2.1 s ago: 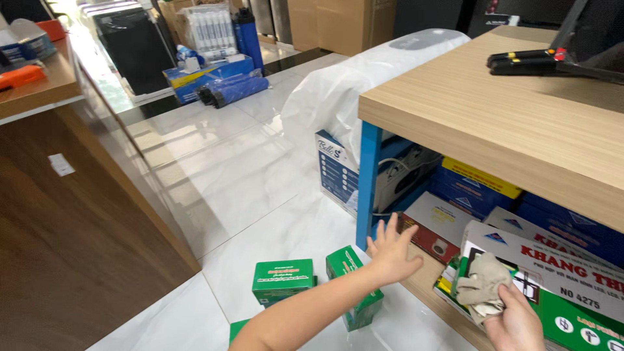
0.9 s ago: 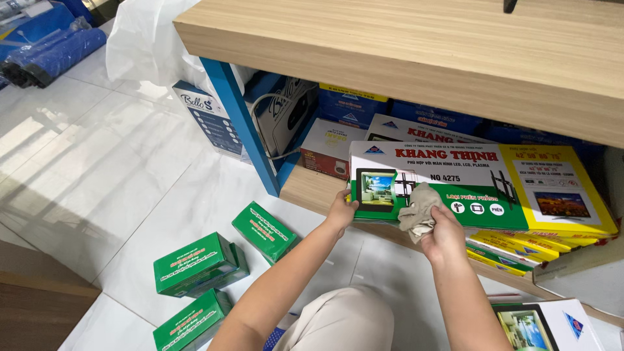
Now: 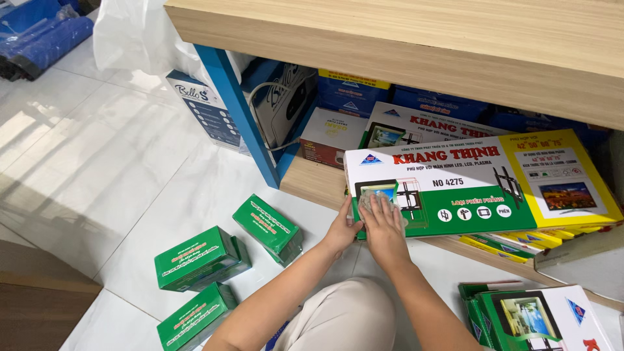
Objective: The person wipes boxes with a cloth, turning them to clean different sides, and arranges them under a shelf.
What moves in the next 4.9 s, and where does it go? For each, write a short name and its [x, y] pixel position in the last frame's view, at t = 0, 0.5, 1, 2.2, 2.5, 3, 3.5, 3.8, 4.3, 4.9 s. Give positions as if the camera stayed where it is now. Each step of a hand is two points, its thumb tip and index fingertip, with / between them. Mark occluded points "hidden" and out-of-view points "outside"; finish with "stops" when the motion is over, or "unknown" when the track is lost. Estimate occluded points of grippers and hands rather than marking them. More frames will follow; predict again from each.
left hand: [362, 224]/[349, 195] [362, 224]/[350, 196] [361, 218]/[349, 201] [362, 218]/[352, 200] [362, 219]/[352, 201] [362, 216]/[352, 200] [367, 221]/[352, 212] [367, 232]/[370, 233] [368, 227]/[370, 231] [363, 202]/[375, 195]
right hand: [368, 225]/[361, 206] [371, 224]/[362, 204] [372, 225]/[363, 206] [373, 226]/[364, 206] [373, 225]/[363, 207] [374, 226]/[364, 205] [374, 228]/[364, 211] [379, 234]/[366, 214] [380, 236]/[369, 218] [382, 227]/[376, 209]

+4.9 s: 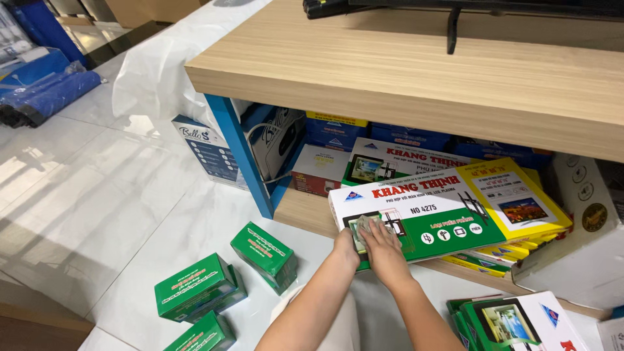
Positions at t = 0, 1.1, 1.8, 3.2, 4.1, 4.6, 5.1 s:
beige wiping cloth: [369, 227] [368, 228] [368, 230] [428, 217] [407, 208] [397, 216] [446, 210]
left hand: [351, 227]/[361, 221] [355, 231]/[364, 227] [355, 234]/[366, 228] [355, 236]/[367, 233] [341, 223]/[363, 224] [348, 220]/[368, 217] [340, 224]/[358, 220]
right hand: [368, 245]/[362, 229] [368, 247]/[361, 231] [366, 249]/[361, 233] [429, 232]/[420, 210] [413, 225]/[400, 203] [402, 235]/[393, 215] [439, 219]/[438, 201]

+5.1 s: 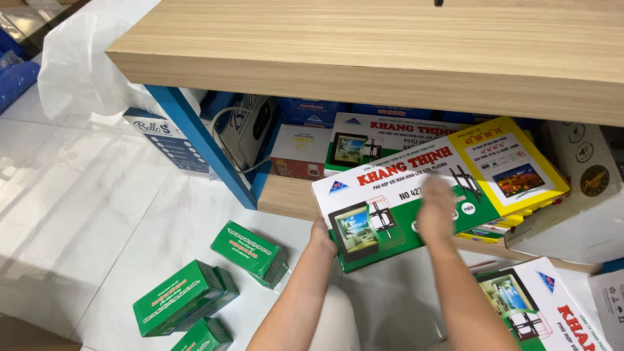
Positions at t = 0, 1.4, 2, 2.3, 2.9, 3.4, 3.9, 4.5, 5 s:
green, white and yellow Khang Thinh TV mount box: [443, 189] [438, 190] [442, 192] [440, 195] [438, 197] [438, 201] [442, 206] [437, 211] [448, 213]
beige wiping cloth: [436, 186] [475, 196] [391, 170] [484, 194] [364, 197] [428, 180] [457, 168] [512, 221] [528, 226]
left hand: [325, 213]/[344, 206] [323, 213]/[340, 208] [313, 221]/[333, 213] [318, 216]/[336, 209] [319, 219]/[335, 209] [316, 218]/[337, 208] [318, 225]/[341, 216] [316, 238]/[329, 229] [329, 234]/[343, 239]
right hand: [429, 196]/[426, 177] [458, 209]/[474, 184] [385, 183]/[384, 176] [459, 213]/[475, 191] [372, 213]/[360, 198] [424, 201]/[417, 180] [445, 187]/[441, 181] [511, 222]/[522, 216] [537, 214]/[528, 215]

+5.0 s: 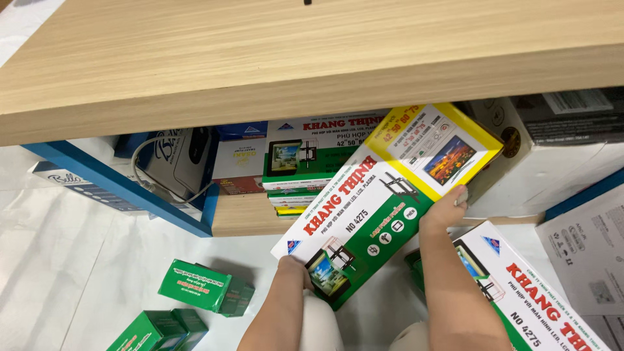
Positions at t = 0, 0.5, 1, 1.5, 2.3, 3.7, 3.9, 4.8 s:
green, white and yellow Khang Thinh TV mount box: [388, 200] [375, 203] [368, 211] [359, 228] [356, 250] [370, 272] [368, 274] [362, 286]
beige wiping cloth: [460, 198] [440, 180] [434, 187] [440, 181] [298, 231] [448, 185] [446, 190] [322, 205]
left hand: [280, 246]/[297, 246] [292, 246]/[310, 245] [275, 196]/[278, 185] [284, 148]/[294, 132] [283, 172]/[299, 166] [317, 182]/[321, 146] [322, 184]/[327, 146] [315, 200]/[313, 186]
right hand: [464, 186]/[459, 186] [439, 171]/[437, 171] [430, 175]/[424, 173] [439, 185]/[429, 185] [309, 252]/[293, 236] [444, 193]/[444, 185] [441, 195]/[439, 189] [321, 226]/[359, 199]

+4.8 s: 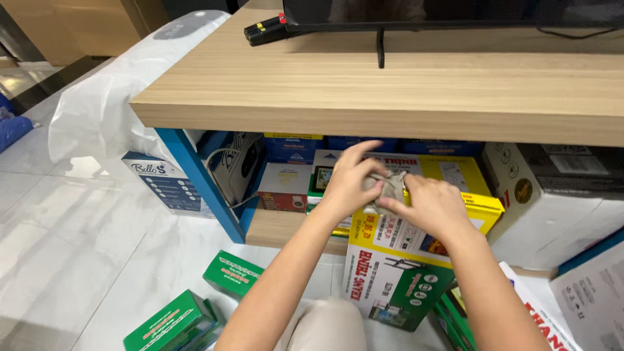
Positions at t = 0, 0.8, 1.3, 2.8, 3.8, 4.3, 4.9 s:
green, white and yellow Khang Thinh TV mount box: [409, 255] [420, 252] [426, 249] [430, 253] [419, 250] [409, 239] [353, 232]
beige wiping cloth: [386, 188] [387, 181] [396, 182] [405, 158] [466, 197] [468, 225] [390, 218]
left hand: [383, 182]/[383, 171] [377, 168]/[380, 162] [397, 171]/[393, 167] [398, 144]/[409, 144] [449, 185]/[451, 163] [446, 192]/[428, 174] [343, 175]/[336, 166]
right hand: [383, 203]/[411, 191] [407, 171]/[424, 188] [425, 169]/[436, 188] [441, 172]/[449, 184] [473, 215]/[468, 192] [469, 243]/[483, 225] [392, 229]/[398, 206]

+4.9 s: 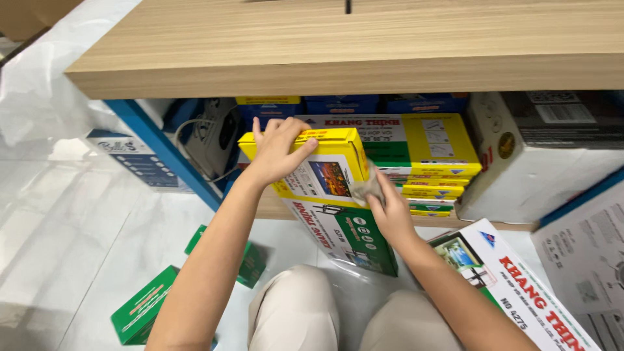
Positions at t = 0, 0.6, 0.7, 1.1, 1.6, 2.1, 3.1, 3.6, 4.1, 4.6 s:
green, white and yellow Khang Thinh TV mount box: [327, 203] [315, 218] [314, 220] [326, 233] [346, 228] [330, 223] [322, 213] [337, 207] [334, 206] [348, 201]
beige wiping cloth: [368, 185] [324, 180] [331, 184] [332, 191] [362, 183] [294, 194] [371, 243] [332, 225] [371, 233] [360, 205]
left hand: [313, 143]/[307, 133] [283, 134]/[281, 119] [284, 134]/[283, 119] [321, 151]/[314, 149] [358, 191]/[351, 178] [293, 173]/[278, 140] [273, 172]/[267, 148] [301, 149]/[295, 129] [298, 145]/[288, 128] [314, 137]/[304, 123]
right hand: [370, 197]/[377, 173] [320, 175]/[324, 173] [327, 176]/[326, 177] [328, 191]/[324, 184] [359, 186]/[356, 180] [294, 202]/[305, 178] [369, 234]/[376, 227] [326, 238]/[334, 219] [365, 232]/[365, 223] [354, 212]/[358, 198]

